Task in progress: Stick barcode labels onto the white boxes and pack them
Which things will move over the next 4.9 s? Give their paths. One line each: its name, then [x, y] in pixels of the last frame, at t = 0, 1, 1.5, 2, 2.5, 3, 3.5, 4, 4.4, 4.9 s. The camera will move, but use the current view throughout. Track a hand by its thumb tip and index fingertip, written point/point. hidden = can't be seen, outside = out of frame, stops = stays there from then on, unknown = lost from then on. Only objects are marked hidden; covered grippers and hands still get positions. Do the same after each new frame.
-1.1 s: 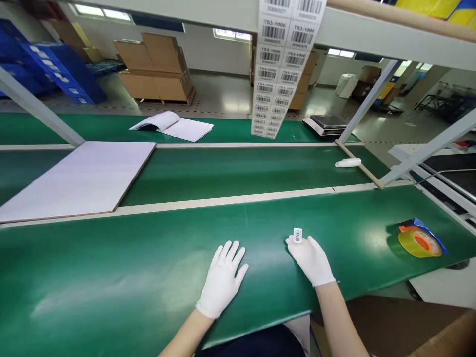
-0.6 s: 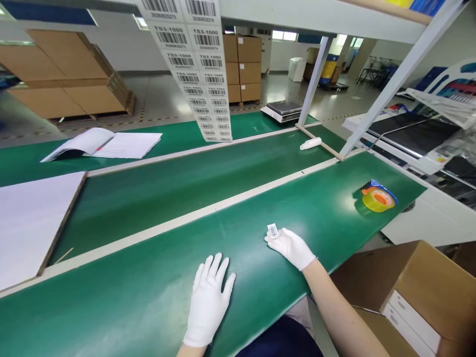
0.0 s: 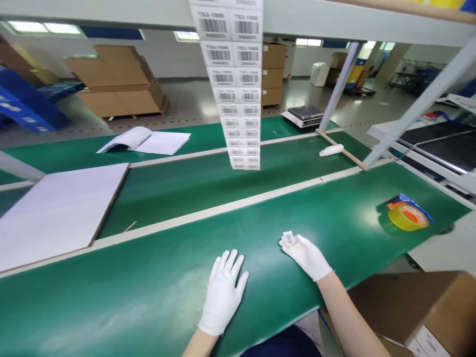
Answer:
small barcode label: [289, 238] [290, 240] [283, 251] [299, 242] [309, 276] [288, 309] stops
white cardboard box: hidden hidden hidden outside [294, 305] [297, 292] [299, 291] [298, 290] [298, 290] [300, 295]
left hand: [245, 271]/[242, 257] [246, 281]/[243, 263] [95, 305]/[106, 277] unknown
right hand: [296, 236]/[288, 236] [294, 240]/[288, 238] [288, 252]/[282, 248] [306, 246]/[311, 249] [318, 268]/[324, 279] [298, 293]/[301, 304] [300, 295]/[303, 305] [299, 293]/[303, 303] [299, 295]/[306, 304] [293, 296]/[301, 279]

